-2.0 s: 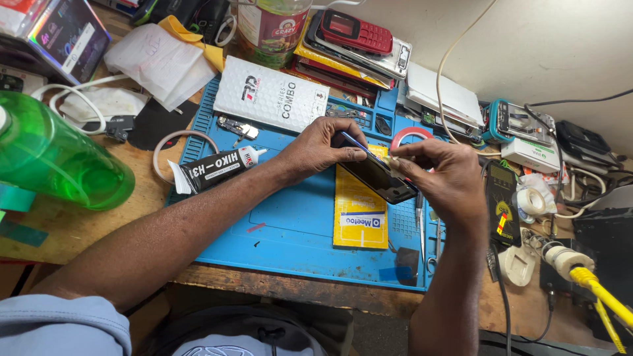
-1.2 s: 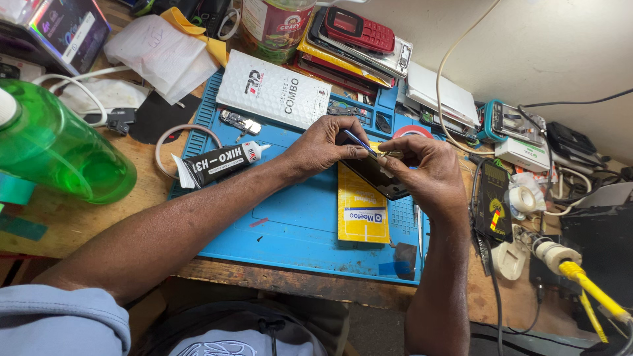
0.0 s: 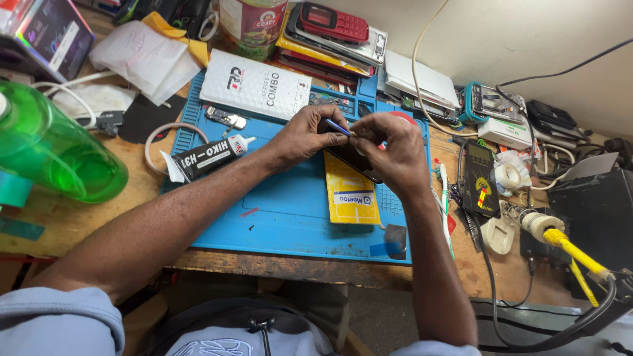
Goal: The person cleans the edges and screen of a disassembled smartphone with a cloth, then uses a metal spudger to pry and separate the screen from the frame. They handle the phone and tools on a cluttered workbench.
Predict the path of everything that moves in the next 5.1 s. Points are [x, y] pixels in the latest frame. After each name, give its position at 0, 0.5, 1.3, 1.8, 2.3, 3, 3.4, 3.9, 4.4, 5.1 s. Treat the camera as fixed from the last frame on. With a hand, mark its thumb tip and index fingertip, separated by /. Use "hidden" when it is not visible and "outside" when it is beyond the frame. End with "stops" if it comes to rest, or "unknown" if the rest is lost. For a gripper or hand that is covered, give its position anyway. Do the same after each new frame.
disassembled blue smartphone: [353, 153] [362, 149] [410, 139] [359, 177] [336, 179] [353, 208] stops
black HIKO glue tube: [206, 158] [206, 158] [206, 158] [206, 158] [206, 158] [206, 158] [234, 150] [292, 217] stops
small white glue cap: hidden hidden hidden [185, 237] [235, 241] [304, 246] [360, 214] [341, 201] [333, 201] [331, 202]
left hand: [348, 139]/[347, 133] [348, 140]/[346, 133] [369, 117]/[376, 77] [330, 163]/[342, 155] [194, 206]/[186, 165] [295, 235]/[295, 235] [252, 166]/[250, 127] [297, 227]/[305, 190] [300, 232]/[307, 196] [300, 231]/[309, 197]
right hand: [354, 142]/[354, 129] [436, 181]/[440, 167] [459, 169]/[462, 167] [399, 209]/[401, 206] [370, 223]/[370, 217] [308, 245]/[312, 237] [360, 219]/[366, 205] [347, 206]/[344, 195] [336, 209]/[333, 197] [338, 207]/[334, 198]

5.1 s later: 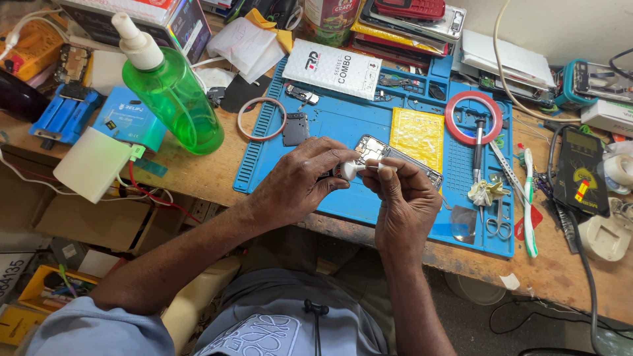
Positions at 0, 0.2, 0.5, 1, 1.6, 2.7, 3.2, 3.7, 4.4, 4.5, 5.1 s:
disassembled blue smartphone: [398, 162] [398, 162] [398, 162] [398, 162] [398, 162] [398, 162] [398, 162] [398, 162] [400, 192] [404, 187] [395, 154]
black HIKO glue tube: [337, 171] [337, 171] [344, 173] [351, 173] hidden hidden hidden hidden [240, 96] stops
small white glue cap: [382, 168] [373, 165] [364, 171] [372, 170] hidden hidden hidden hidden [281, 96] stops
left hand: [348, 190]/[358, 156] [349, 189]/[358, 155] [347, 190]/[359, 159] [346, 187]/[357, 159] [296, 93]/[301, 70] [372, 156]/[381, 98] [386, 142]/[388, 75] [421, 133]/[415, 61] [351, 191]/[381, 147] [356, 182]/[386, 139] [379, 117]/[389, 109]
right hand: [387, 171]/[385, 163] [385, 171]/[383, 163] [383, 173]/[381, 166] [368, 175]/[371, 165] [534, 212]/[530, 192] [497, 195]/[519, 171] [444, 157]/[465, 127] [587, 189]/outside [415, 227]/[430, 179] [420, 219]/[434, 176] [455, 137]/[422, 135]

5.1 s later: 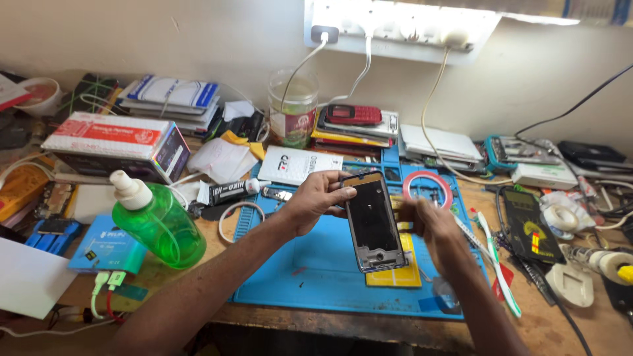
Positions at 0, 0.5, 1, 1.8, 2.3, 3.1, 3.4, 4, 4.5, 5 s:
disassembled blue smartphone: [373, 222] [365, 229] [361, 230] [358, 200] [362, 181] [364, 169] [369, 162] [349, 204] [344, 246] [346, 248]
yellow Meetoo packet: [394, 249] [394, 249] [394, 249] [394, 249] [394, 249] [394, 249] [394, 249] [392, 240] [335, 237] [335, 237]
metal tweezers: [472, 237] [472, 237] [472, 237] [472, 237] [472, 237] [472, 237] [472, 237] [472, 237] [474, 230] [533, 246]
left hand: [353, 192]/[360, 183] [346, 181]/[354, 194] [341, 179]/[355, 188] [337, 173]/[348, 179] [346, 185]/[352, 193] [343, 186]/[346, 202] [347, 186]/[353, 192] [329, 171]/[336, 181] [349, 206]/[347, 207] [329, 236]/[337, 206]
right hand: [419, 200]/[392, 200] [378, 194]/[371, 190] [374, 193]/[366, 194] [377, 195]/[369, 193] [378, 178]/[370, 176] [376, 193]/[371, 184] [375, 191]/[374, 179] [402, 255]/[406, 235] [500, 238]/[490, 223] [515, 246]/[521, 231]

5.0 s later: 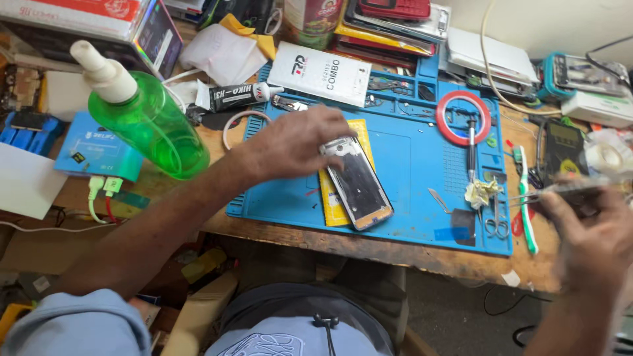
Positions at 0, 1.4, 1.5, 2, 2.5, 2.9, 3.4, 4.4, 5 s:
metal tweezers: [549, 195] [398, 177] [398, 177] [398, 177] [391, 175] [389, 167] [385, 164] [384, 158] [386, 158]
left hand: [339, 168]/[351, 134] [344, 204]/[358, 169] [344, 204]/[358, 169] [347, 206]/[355, 172] [348, 207]/[352, 174] [347, 208]/[349, 176] stops
right hand: [542, 198]/[556, 183] [374, 158]/[375, 147] [374, 159]/[376, 147] [374, 159]/[374, 147] [369, 159]/[368, 144] [364, 151]/[362, 137] [359, 149]/[359, 135] stops

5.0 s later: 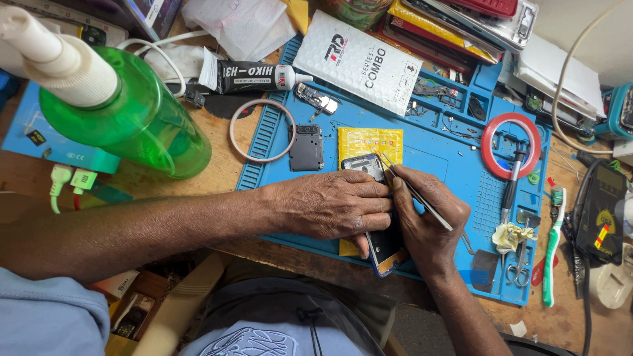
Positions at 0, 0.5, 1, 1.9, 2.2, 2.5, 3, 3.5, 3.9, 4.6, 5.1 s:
right hand: [395, 184]/[398, 167] [397, 181]/[398, 169] [396, 181]/[398, 167] [395, 179]/[397, 164] [398, 179]/[399, 165] [392, 180]/[395, 163] [391, 178]/[395, 161] [393, 177]/[395, 160] [390, 178]/[393, 159] [389, 175]/[392, 158] [389, 172]/[391, 157]

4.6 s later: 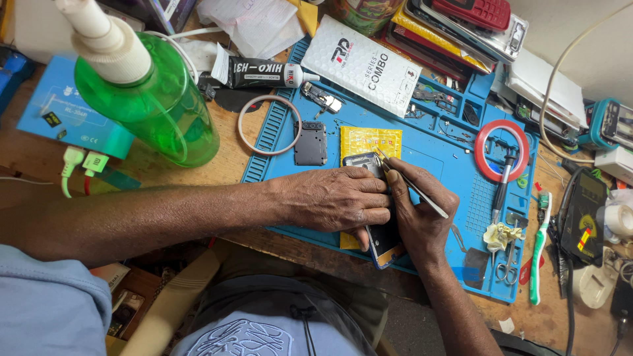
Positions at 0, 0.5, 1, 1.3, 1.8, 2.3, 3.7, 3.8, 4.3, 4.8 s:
metal tweezers: [412, 184] [416, 180] [412, 171] [415, 170] [455, 184] [499, 215] [409, 188] [411, 193] [419, 202] [420, 205]
left hand: [366, 249]/[373, 216] [366, 248]/[373, 216] [363, 245]/[376, 215] [365, 245]/[380, 215] [379, 221]/[386, 196] [378, 126]/[359, 138] [366, 253]/[372, 216] [365, 253]/[370, 216] [364, 252]/[381, 213] [363, 250]/[382, 212]
right hand: [389, 175]/[392, 158] [389, 172]/[391, 158] [381, 164]/[379, 151] [386, 164]/[384, 152] [441, 181]/[434, 166] [479, 203]/[474, 185] [389, 175]/[390, 164] [389, 175]/[389, 164] [399, 188]/[400, 176] [401, 195]/[403, 183]

